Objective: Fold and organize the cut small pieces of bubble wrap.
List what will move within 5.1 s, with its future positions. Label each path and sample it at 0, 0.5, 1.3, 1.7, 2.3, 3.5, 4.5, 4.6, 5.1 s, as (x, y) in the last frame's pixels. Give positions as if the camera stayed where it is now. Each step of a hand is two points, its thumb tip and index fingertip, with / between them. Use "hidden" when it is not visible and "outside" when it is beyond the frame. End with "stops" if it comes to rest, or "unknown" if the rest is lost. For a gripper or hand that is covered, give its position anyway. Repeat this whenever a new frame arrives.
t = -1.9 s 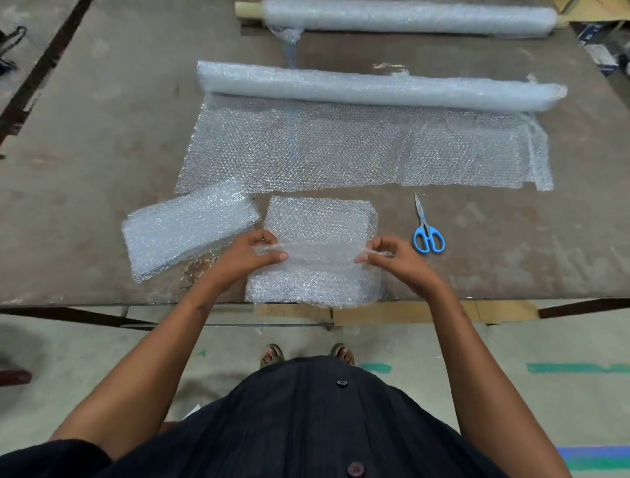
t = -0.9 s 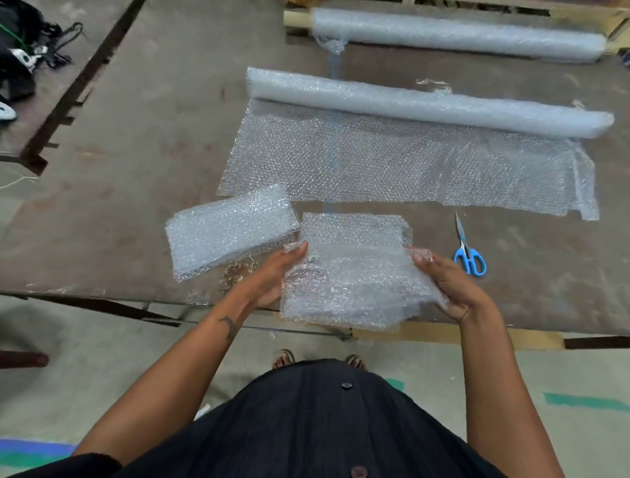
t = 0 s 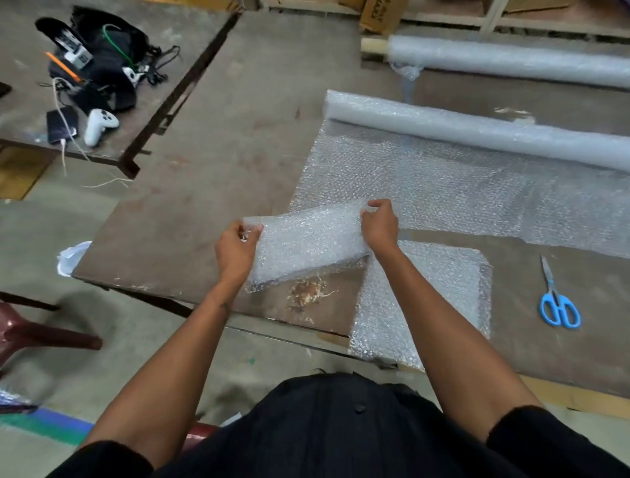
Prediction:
small bubble wrap piece: (428, 301) (428, 301) (428, 301) (428, 301) (457, 309) (448, 303) (458, 313) (456, 315) (455, 321)
left hand: (259, 224)/(251, 234) (291, 238)/(283, 215) (378, 259)/(373, 235) (452, 301)/(452, 272) (456, 298)/(455, 273) (418, 255)/(417, 248) (392, 309)/(401, 295) (390, 316)/(399, 302) (394, 332)/(393, 303)
right hand: (366, 211)/(371, 206) (308, 228)/(314, 207) (441, 270)/(451, 257) (476, 264)/(485, 263) (475, 266)/(489, 267) (483, 275)/(486, 274) (517, 329)/(507, 316) (515, 335)/(504, 323) (518, 355)/(507, 337)

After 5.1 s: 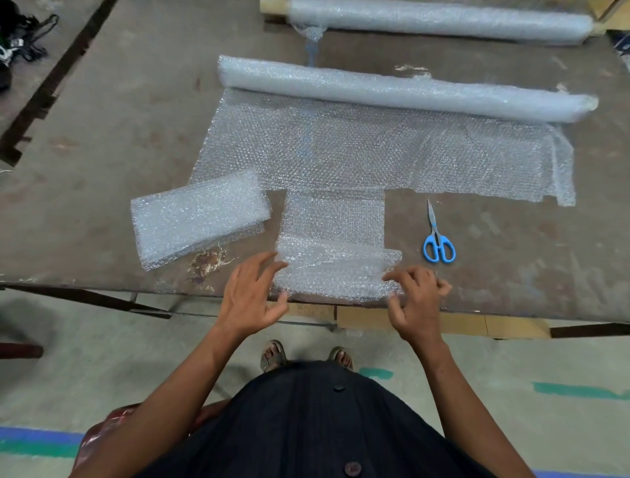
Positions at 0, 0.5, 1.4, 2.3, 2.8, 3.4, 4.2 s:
small bubble wrap piece: (337, 269) (333, 268) (340, 264) (308, 236) (234, 208) (201, 215) (201, 215)
left hand: (283, 287)/(283, 260) (320, 267)/(311, 233) (300, 240)/(289, 233) (228, 215)/(242, 220) (179, 220)/(167, 215) (167, 208)/(156, 185) (244, 211)/(233, 186)
right hand: (391, 291)/(385, 277) (342, 263)/(354, 235) (375, 253)/(372, 245) (352, 220)/(349, 224) (270, 182)/(282, 175) (190, 203)/(195, 182) (285, 204)/(290, 187)

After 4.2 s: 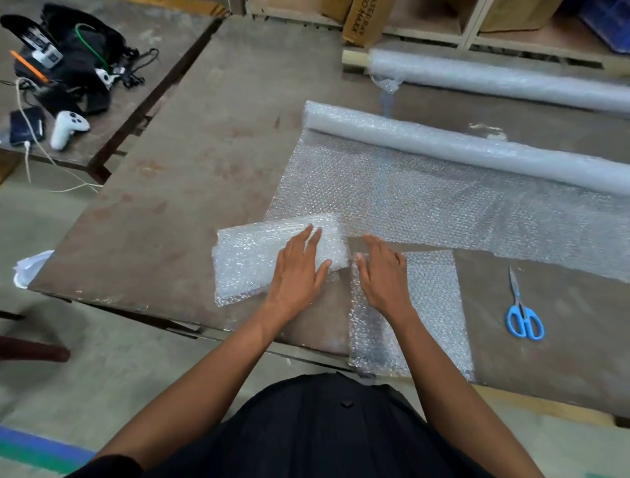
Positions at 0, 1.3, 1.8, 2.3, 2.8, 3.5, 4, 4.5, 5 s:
small bubble wrap piece: (418, 310) (420, 298) (421, 310) (414, 320) (414, 325) (402, 322) (413, 331) (421, 316) (417, 299)
left hand: (330, 261)/(321, 233) (383, 240)/(381, 237) (378, 279)/(375, 273) (362, 318)/(366, 313) (377, 316)/(375, 297) (375, 304)/(369, 269) (388, 299)/(377, 291) (383, 278)/(354, 267) (384, 271)/(373, 268)
right hand: (369, 256)/(373, 239) (469, 253)/(467, 245) (466, 291)/(467, 290) (461, 345)/(465, 344) (451, 339)/(447, 318) (439, 311)/(445, 291) (457, 316)/(457, 316) (469, 309)/(471, 320) (458, 293)/(449, 298)

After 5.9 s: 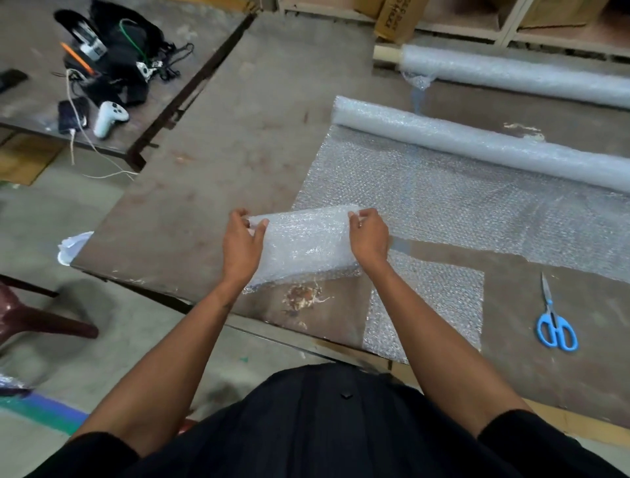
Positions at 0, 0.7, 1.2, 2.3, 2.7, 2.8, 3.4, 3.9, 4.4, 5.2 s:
small bubble wrap piece: (433, 307) (433, 307) (433, 307) (440, 324) (446, 321) (451, 321) (444, 341) (450, 345) (439, 342) (361, 272)
left hand: (264, 221)/(245, 215) (280, 241)/(270, 217) (362, 259)/(365, 241) (393, 276)/(391, 265) (408, 261)/(407, 261) (412, 272)/(410, 269) (396, 344)/(395, 344) (418, 349)/(419, 325) (412, 334)/(408, 300) (326, 257)/(316, 242)
right hand: (352, 211)/(360, 214) (323, 230)/(329, 209) (423, 274)/(422, 259) (470, 291)/(476, 277) (485, 294)/(487, 292) (486, 306)/(487, 304) (492, 377)/(488, 373) (489, 366)/(484, 345) (471, 348)/(479, 321) (406, 249)/(404, 237)

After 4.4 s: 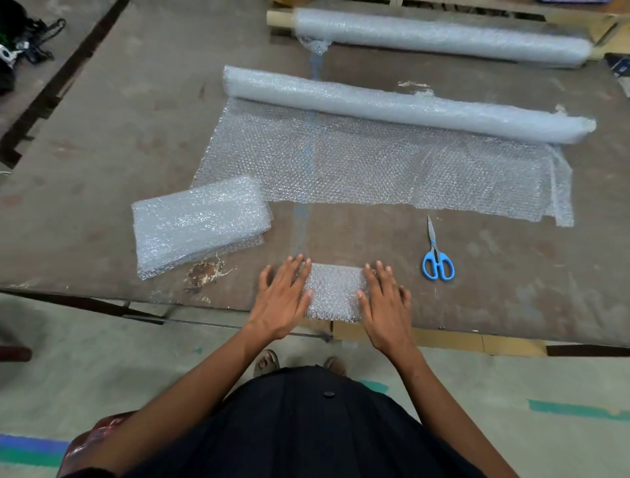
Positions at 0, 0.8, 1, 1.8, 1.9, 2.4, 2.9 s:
small bubble wrap piece: (335, 292) (249, 237) (204, 215) (194, 220) (194, 220) (210, 221) (317, 221)
stack of folded bubble wrap: (201, 229) (201, 229) (201, 229) (201, 229) (201, 229) (213, 227) (319, 227)
left hand: (310, 288)/(306, 258) (211, 228)/(199, 214) (164, 206)/(149, 190) (167, 212)/(152, 196) (146, 209)/(128, 206) (171, 207)/(172, 225) (279, 203)/(270, 214)
right hand: (363, 291)/(370, 266) (294, 210)/(291, 199) (243, 178)/(244, 171) (214, 196)/(220, 178) (221, 187)/(237, 169) (239, 201)/(276, 196) (354, 208)/(386, 216)

